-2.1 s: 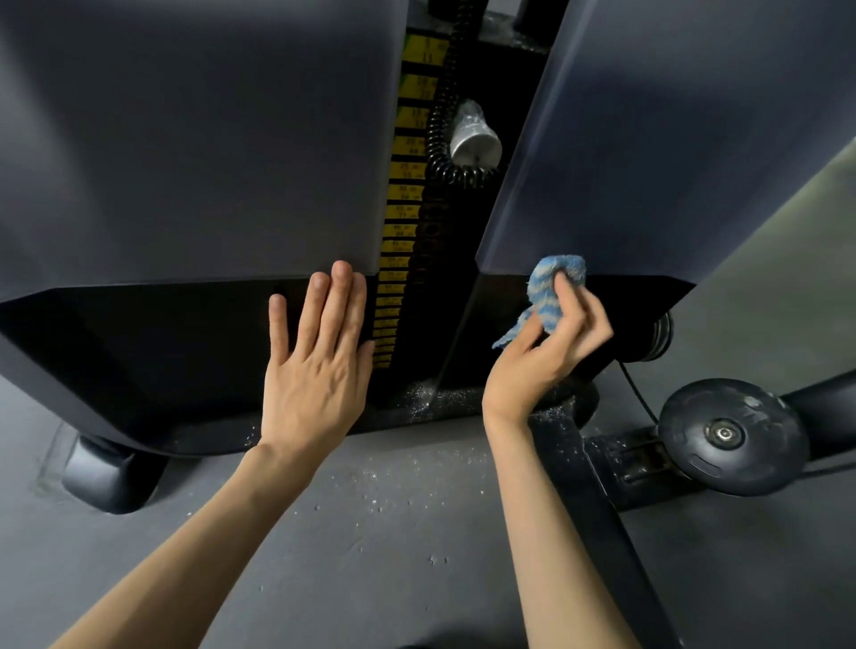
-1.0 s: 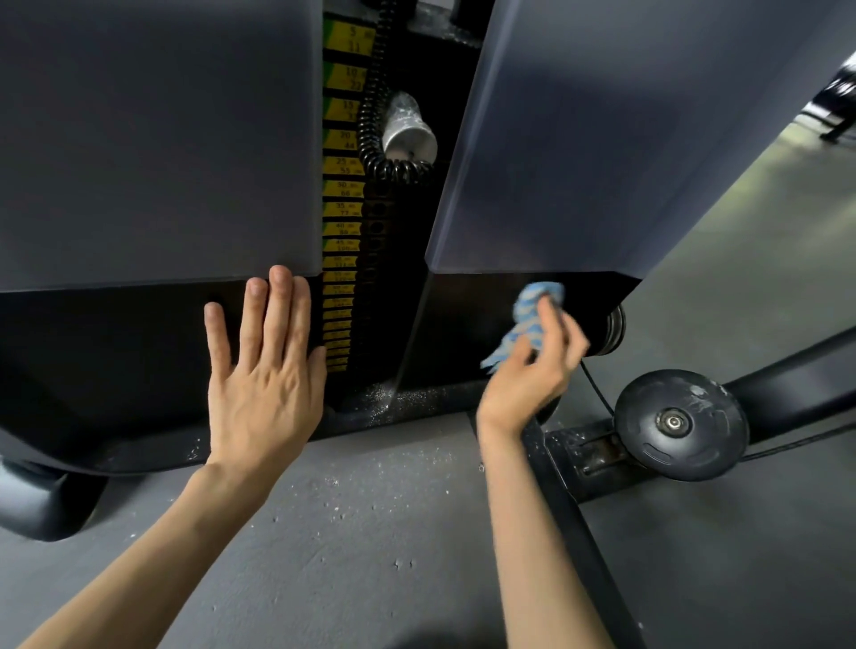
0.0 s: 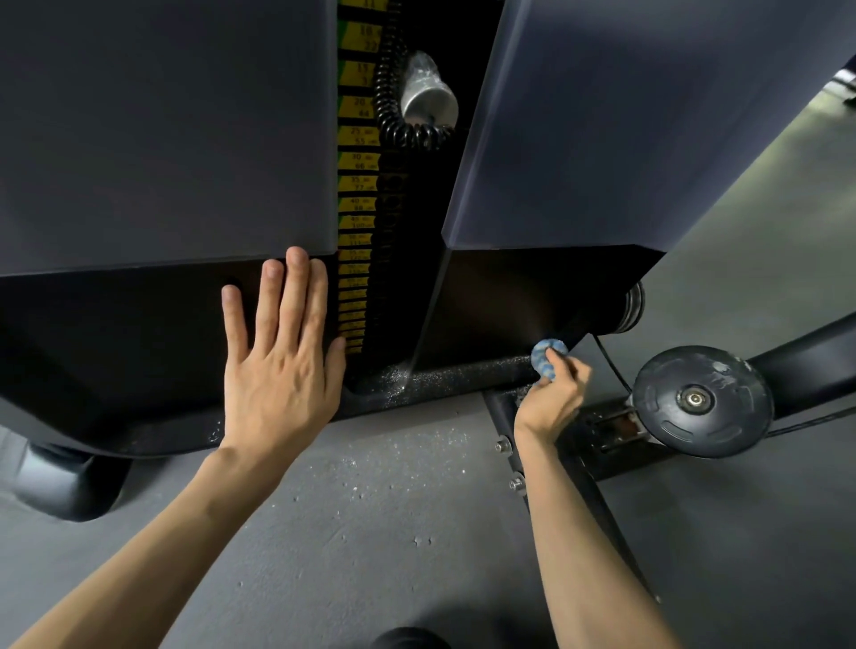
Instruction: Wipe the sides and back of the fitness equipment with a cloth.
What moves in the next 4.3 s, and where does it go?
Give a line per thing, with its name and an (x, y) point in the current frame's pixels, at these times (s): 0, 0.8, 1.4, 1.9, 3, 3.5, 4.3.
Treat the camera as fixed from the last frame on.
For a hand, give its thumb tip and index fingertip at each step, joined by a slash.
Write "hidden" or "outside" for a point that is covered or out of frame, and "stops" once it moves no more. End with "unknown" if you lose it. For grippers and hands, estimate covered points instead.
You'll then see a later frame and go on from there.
blue striped cloth: (547, 357) (465, 377) (401, 394) (357, 404) (383, 373) (379, 365) (389, 411)
left hand: (336, 331)/(307, 254) (339, 330)/(310, 258) (332, 335)/(312, 262) (293, 347)/(268, 277) (282, 356)/(268, 283) stops
right hand: (551, 370)/(558, 345) (457, 396)/(467, 367) (408, 432)/(399, 389) (376, 440)/(357, 391) (382, 414)/(389, 382) (379, 370)/(398, 344) (399, 436)/(390, 389)

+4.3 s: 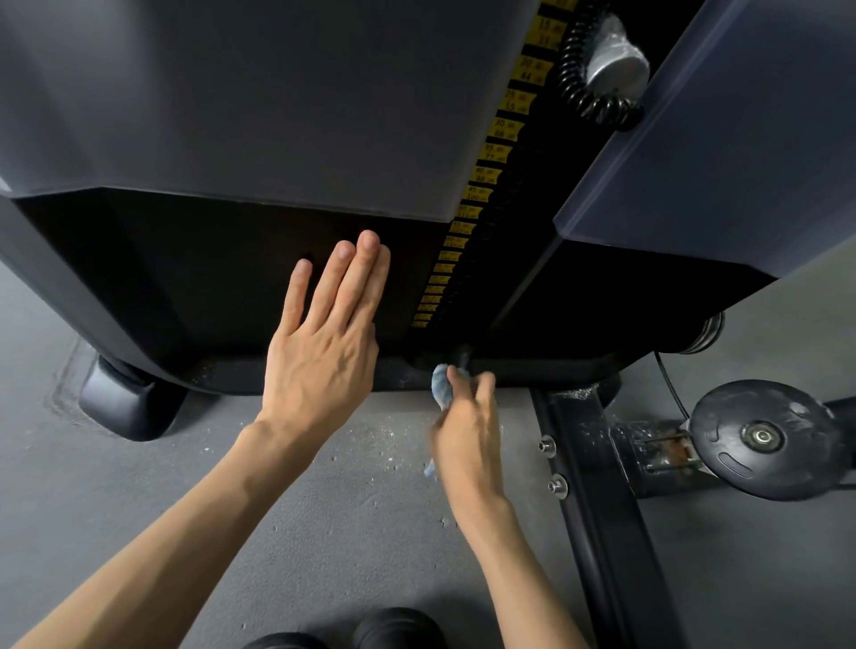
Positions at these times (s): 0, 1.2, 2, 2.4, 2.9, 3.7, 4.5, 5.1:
blue striped cloth: (443, 391) (583, 367) (537, 374) (544, 374) (466, 374) (383, 335) (270, 259) (242, 293)
left hand: (362, 315)/(372, 240) (368, 318)/(372, 243) (377, 322)/(374, 243) (372, 325)/(374, 247) (351, 329)/(369, 256) (273, 342)/(248, 261) (136, 328)/(69, 235) (98, 342)/(9, 254)
right hand: (450, 417)/(447, 369) (573, 401)/(584, 372) (529, 398)/(539, 365) (535, 404)/(550, 365) (453, 390)/(449, 361) (409, 357)/(387, 319) (310, 256)/(271, 225) (251, 298)/(193, 298)

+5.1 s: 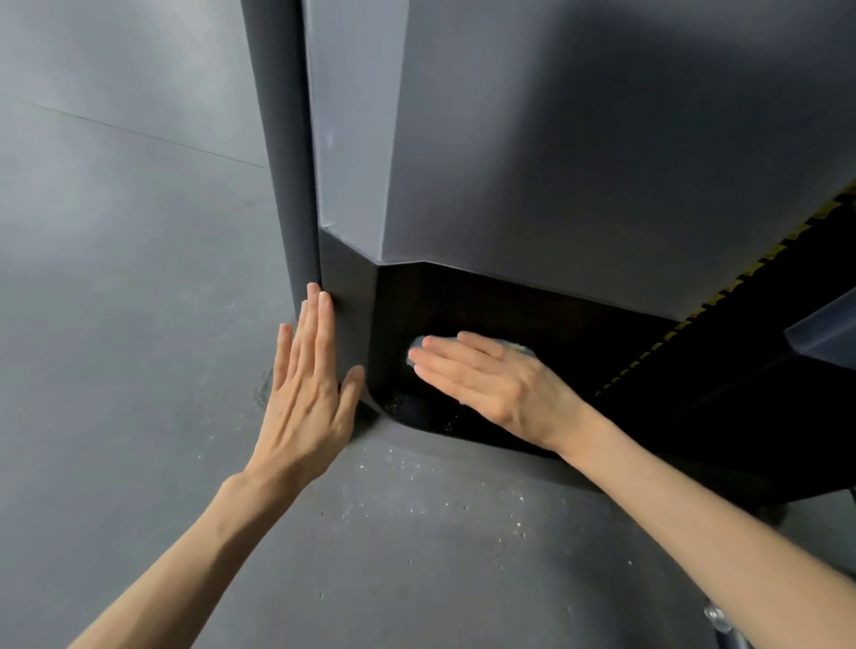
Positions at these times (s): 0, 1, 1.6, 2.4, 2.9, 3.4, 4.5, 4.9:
blue striped cloth: (461, 347) (367, 346) (412, 300) (387, 405) (445, 332) (441, 338) (479, 356) (460, 385)
left hand: (352, 366)/(323, 293) (280, 349)/(278, 295) (344, 381)/(344, 322) (355, 383)/(348, 326) (355, 384)/(350, 327) (353, 384)/(351, 328) (356, 386)/(348, 328) (360, 386)/(350, 326)
right hand: (466, 352)/(425, 344) (372, 358)/(336, 339) (455, 304)/(406, 282) (417, 455)/(390, 389) (475, 354)/(437, 335) (444, 355)/(407, 342) (505, 367)/(462, 356) (485, 404)/(445, 378)

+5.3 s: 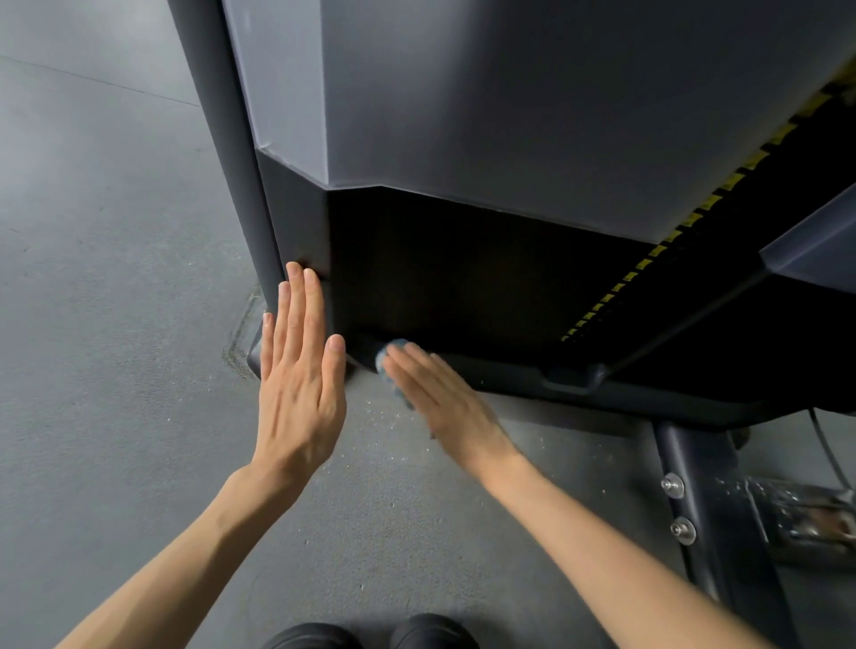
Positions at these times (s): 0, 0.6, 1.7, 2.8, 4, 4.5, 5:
blue striped cloth: (392, 364) (389, 371) (518, 276) (371, 345) (562, 389) (570, 267) (529, 294)
left hand: (331, 335)/(309, 274) (373, 353)/(372, 289) (388, 354)/(373, 289) (375, 358)/(353, 292) (458, 361)/(472, 291) (444, 313)/(472, 236) (439, 312)/(464, 236)
right hand: (427, 396)/(393, 350) (409, 393)/(377, 347) (549, 289)/(511, 273) (384, 390)/(367, 339) (579, 436)/(575, 373) (585, 288)/(555, 263) (563, 309)/(519, 301)

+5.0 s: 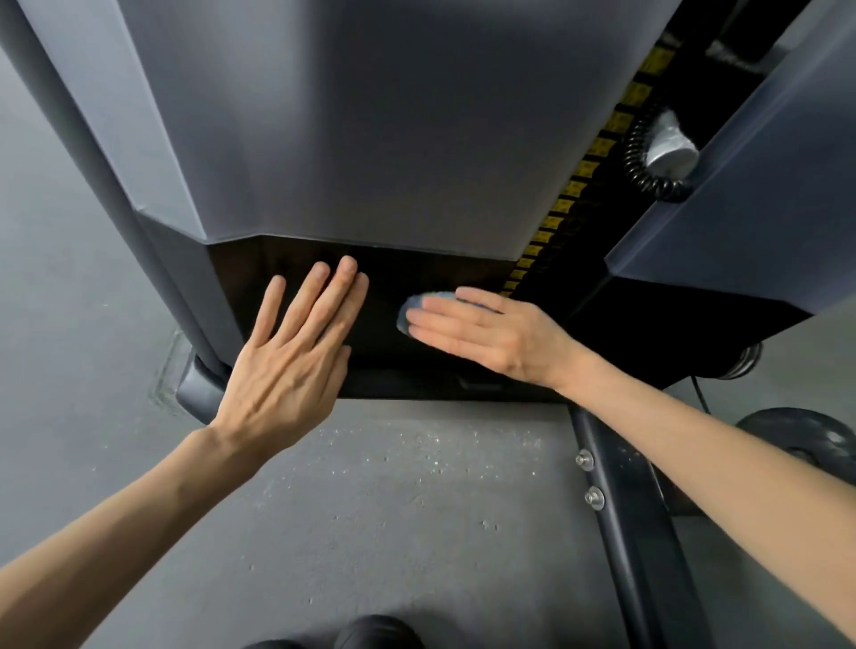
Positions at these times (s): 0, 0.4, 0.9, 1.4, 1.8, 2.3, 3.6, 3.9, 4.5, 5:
blue striped cloth: (425, 309) (408, 352) (326, 287) (257, 243) (280, 364) (424, 389) (301, 382) (325, 357) (264, 300) (311, 344)
left hand: (341, 336)/(351, 267) (261, 350)/(254, 268) (231, 344)/(197, 259) (208, 332)/(194, 259) (229, 334)/(192, 261) (271, 367)/(257, 297) (149, 363)/(127, 291) (191, 367)/(174, 295) (214, 345)/(192, 275) (239, 343)/(194, 272)
right hand: (457, 319)/(416, 317) (411, 373)/(384, 364) (350, 301)/(296, 293) (295, 270)/(233, 257) (323, 395)/(269, 370) (469, 429)/(429, 375) (310, 412)/(270, 410) (361, 364)/(304, 363) (303, 314)/(250, 304) (335, 363)/(268, 355)

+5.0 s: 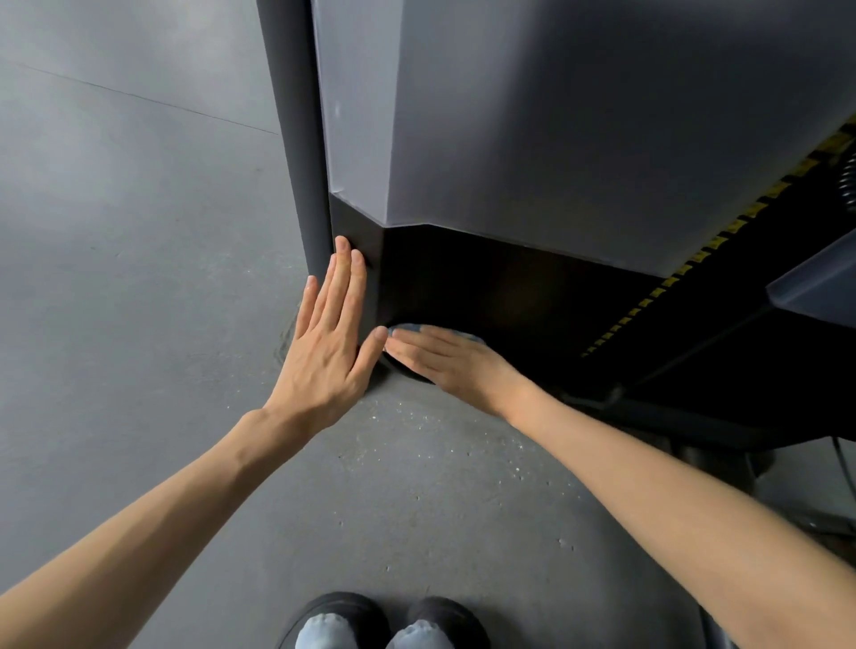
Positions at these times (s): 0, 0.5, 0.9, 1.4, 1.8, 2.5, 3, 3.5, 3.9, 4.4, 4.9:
blue striped cloth: (428, 332) (483, 235) (479, 338) (528, 350) (551, 331) (493, 383) (442, 382) (602, 412) (642, 422) (635, 342) hidden
left hand: (383, 320)/(357, 252) (410, 336)/(383, 260) (408, 335)/(378, 262) (418, 345)/(400, 275) (414, 342)/(407, 277) (424, 349)/(426, 283) (483, 351)/(508, 290) (497, 346)/(524, 284) (508, 344)/(536, 280) (563, 287)/(607, 199) unknown
right hand: (446, 354)/(391, 335) (520, 269)/(477, 240) (483, 358)/(444, 340) (544, 359)/(499, 348) (579, 346)/(538, 328) (516, 421)/(499, 377) (441, 398)/(437, 363) (611, 467)/(619, 402) (640, 459)/(663, 414) (636, 418)/(658, 329) unknown

